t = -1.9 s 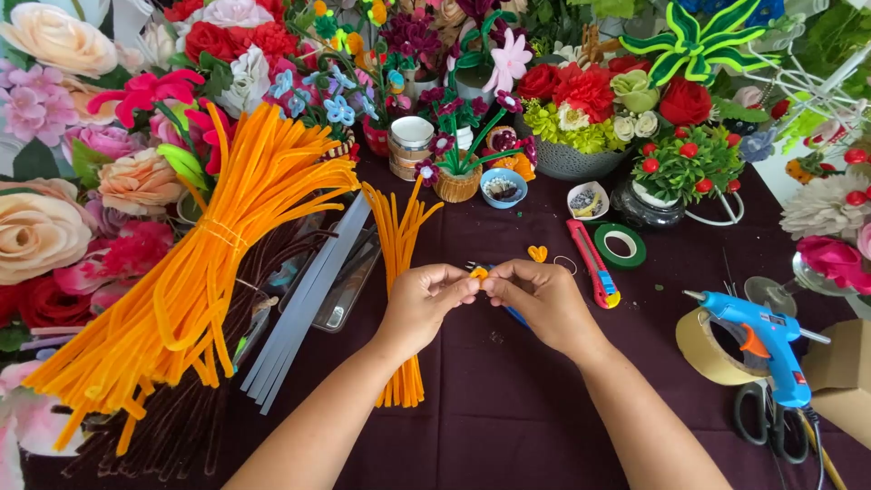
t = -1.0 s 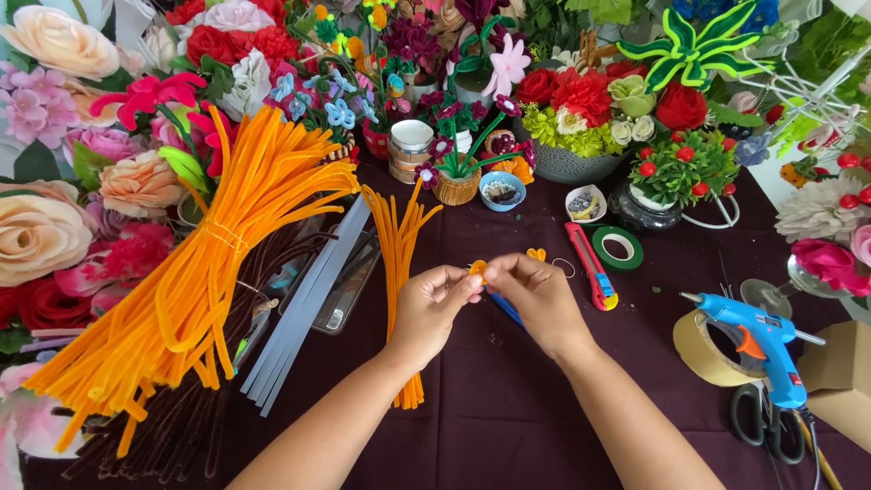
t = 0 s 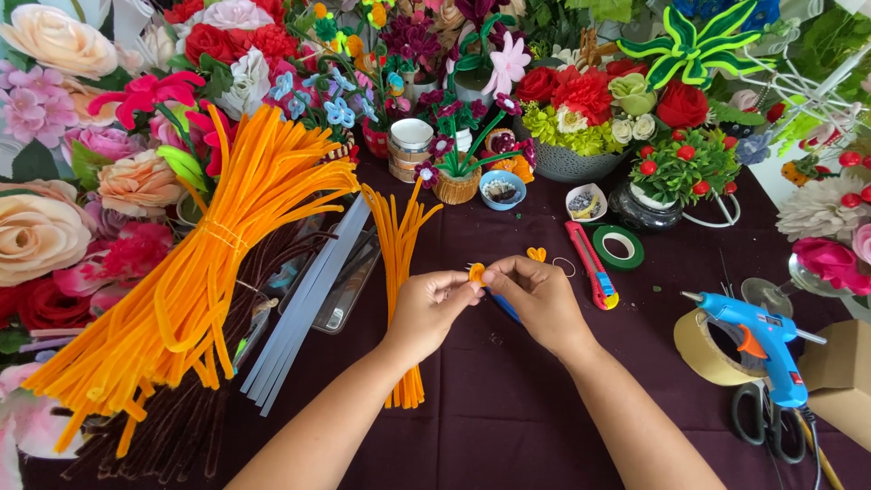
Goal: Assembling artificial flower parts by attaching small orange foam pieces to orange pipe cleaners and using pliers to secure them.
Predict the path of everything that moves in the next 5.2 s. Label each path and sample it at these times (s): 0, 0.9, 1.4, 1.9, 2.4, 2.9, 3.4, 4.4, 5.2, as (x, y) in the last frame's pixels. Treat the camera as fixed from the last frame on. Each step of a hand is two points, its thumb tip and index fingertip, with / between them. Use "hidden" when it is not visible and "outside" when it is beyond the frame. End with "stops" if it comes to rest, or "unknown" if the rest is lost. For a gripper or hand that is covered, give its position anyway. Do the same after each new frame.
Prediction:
left hand: (480, 286)/(489, 280) (468, 277)/(476, 269) (483, 281)/(486, 269) (475, 277)/(480, 273) (472, 273)/(475, 272) stops
right hand: (478, 273)/(475, 277) (479, 283)/(477, 277) (477, 283)/(480, 276) (472, 287)/(476, 281) (477, 280)/(474, 281) (475, 278)/(474, 273) (482, 273)/(478, 256) (476, 281)/(475, 282) (471, 276)/(469, 280)

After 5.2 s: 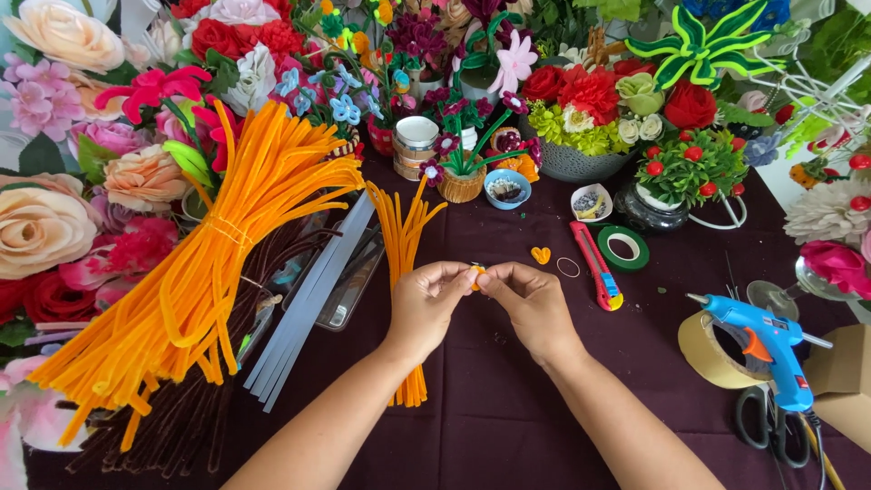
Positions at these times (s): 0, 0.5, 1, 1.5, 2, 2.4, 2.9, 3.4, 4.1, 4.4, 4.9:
heart-shaped orange pipe cleaner petal: (476, 278) (477, 276) (538, 245) (519, 256) (491, 310) (482, 307) stops
short orange pipe cleaner piece: hidden hidden (443, 296) (443, 296) (446, 293) (458, 275) (468, 280) (453, 265) (470, 284) (491, 272) (467, 295)
left hand: (476, 274)/(478, 267) (476, 271)/(478, 267) (408, 231)/(409, 211) (439, 253)/(439, 233) (448, 312)/(445, 291) (454, 290)/(458, 277) (465, 281)/(466, 276) (452, 254)/(452, 253) (475, 276)/(469, 274) (403, 237)/(410, 225) (422, 288)/(405, 269)
right hand: (475, 275)/(473, 279) (473, 274)/(472, 277) (538, 245)/(540, 238) (526, 258)/(523, 247) (501, 306)/(489, 302) (490, 290)/(484, 284) (488, 283)/(488, 279) (471, 303)/(467, 305) (471, 294)/(463, 297) (490, 275)/(483, 277) (468, 306)/(462, 286)

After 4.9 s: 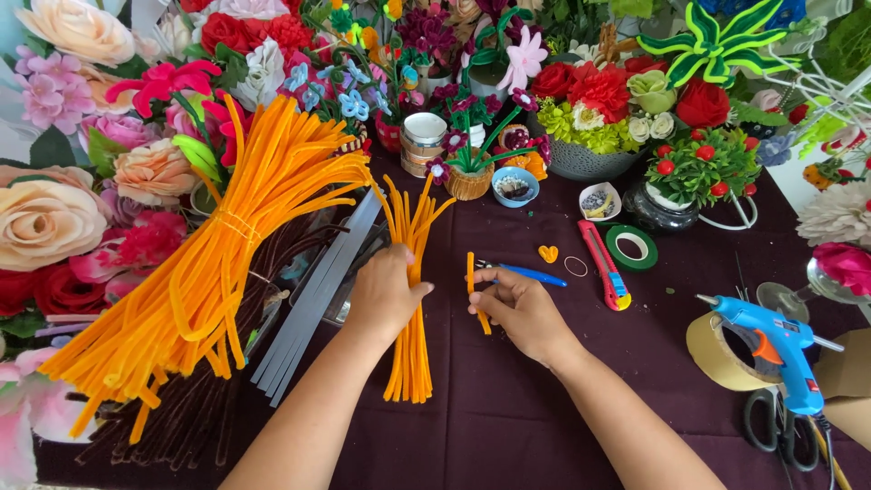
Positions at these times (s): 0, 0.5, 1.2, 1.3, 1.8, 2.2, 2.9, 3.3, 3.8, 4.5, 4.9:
short orange pipe cleaner piece: (474, 293) (470, 295) (504, 267) (525, 254) (483, 300) (466, 314) (479, 286) (468, 274) (468, 272) stops
long orange pipe cleaner: hidden (398, 276) (387, 270) (391, 271) (415, 246) (419, 267) hidden hidden hidden hidden hidden
left hand: (428, 286)/(411, 266) (400, 279)/(403, 269) (398, 271)/(410, 249) (403, 272)/(415, 247) (420, 249)/(424, 222) (425, 271)/(424, 236) (482, 286)/(477, 265) (461, 265)/(464, 261) (468, 263)/(469, 260) (474, 268)/(480, 254) (479, 272)/(483, 249)
right hand: (474, 304)/(468, 283) (473, 306)/(465, 278) (506, 279)/(507, 246) (526, 265)/(529, 230) (492, 311)/(481, 274) (476, 325)/(456, 286) (486, 302)/(481, 280) (491, 293)/(475, 278) (480, 299)/(469, 294) (485, 293)/(475, 287) (485, 282)/(473, 287)

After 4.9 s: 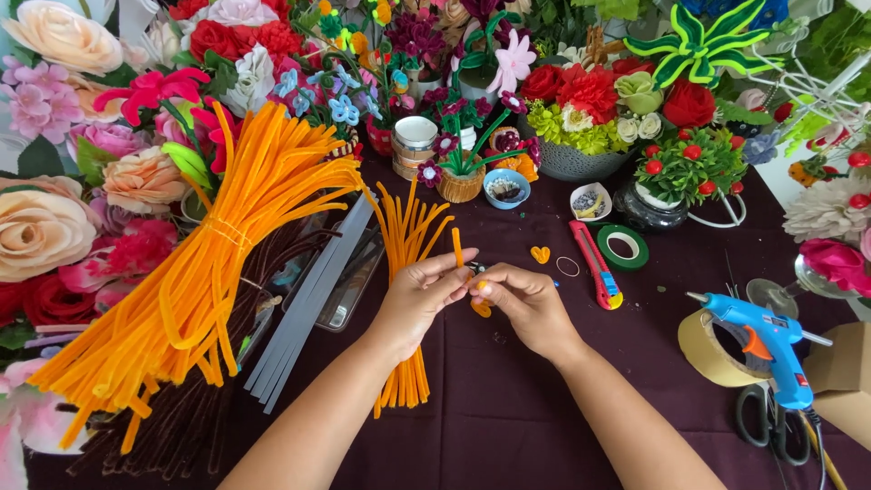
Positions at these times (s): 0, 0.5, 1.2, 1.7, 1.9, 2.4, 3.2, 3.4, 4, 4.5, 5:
short orange pipe cleaner piece: (465, 269) (478, 278) (480, 275) (485, 274) (482, 274) (482, 274) (483, 280) (482, 282) (479, 282) (481, 271) (482, 274)
left hand: (471, 273)/(476, 251) (479, 297)/(487, 276) (486, 294)/(479, 261) (491, 292)/(484, 272) (486, 292)/(481, 278) (487, 291)/(484, 286) (480, 300)/(482, 303) (477, 298)/(482, 302) (469, 292)/(479, 290) (473, 289)/(482, 281) (476, 289)/(483, 285)
right hand: (478, 284)/(465, 289) (487, 270)/(481, 270) (486, 268)/(482, 263) (485, 266)/(482, 260) (481, 268)/(478, 261) (484, 266)/(481, 260) (485, 272)/(487, 269) (483, 274)/(488, 273) (481, 272)/(484, 265) (476, 279)/(480, 259) (482, 270)/(483, 266)

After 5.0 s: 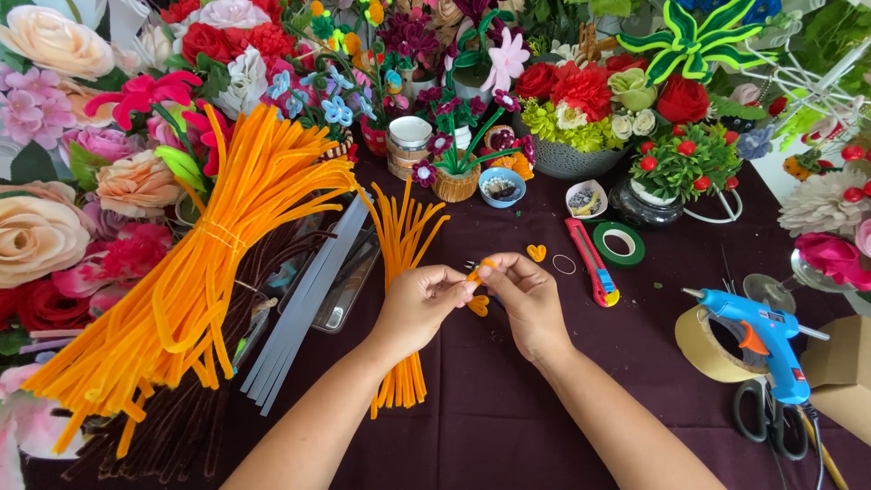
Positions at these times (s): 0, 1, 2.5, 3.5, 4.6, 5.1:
short orange pipe cleaner piece: (478, 272) (458, 266) (480, 274) (480, 269) (473, 276) (458, 305)
left hand: (471, 287)/(479, 283) (460, 267)/(465, 266) (473, 280)/(476, 266) (463, 273)/(442, 251) (464, 274)/(437, 246) (450, 301)/(452, 258)
right hand: (477, 268)/(479, 265) (466, 290)/(458, 281) (463, 286)/(467, 287) (467, 278)/(462, 287) (474, 279)/(475, 267) (465, 304)/(468, 304)

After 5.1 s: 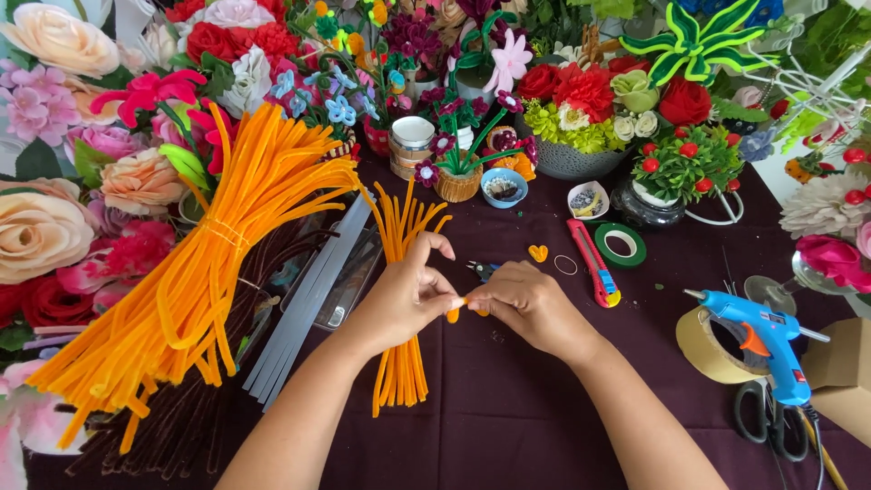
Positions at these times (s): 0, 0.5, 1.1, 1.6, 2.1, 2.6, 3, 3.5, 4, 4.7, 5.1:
short orange pipe cleaner piece: (460, 305) (462, 321) (454, 361) (460, 316) (459, 322) (464, 308) (466, 307) (465, 308) (464, 290) (465, 284) (470, 279)
left hand: (451, 301)/(454, 258) (454, 322)/(456, 275) (453, 354)/(463, 312) (459, 306)/(457, 268) (460, 313)/(461, 274) (456, 300)/(454, 265) (461, 301)/(454, 265) (461, 302)/(450, 261) (461, 284)/(447, 256) (458, 272)/(435, 256) (464, 273)/(442, 251)
right hand: (467, 304)/(469, 304) (487, 319)/(465, 320) (467, 373)/(455, 371) (468, 314)/(467, 312) (467, 327)/(472, 326) (466, 304)/(466, 300) (469, 303)/(468, 304) (466, 304)/(465, 304) (473, 287)/(469, 290) (468, 285)/(461, 294) (467, 285)/(460, 294)

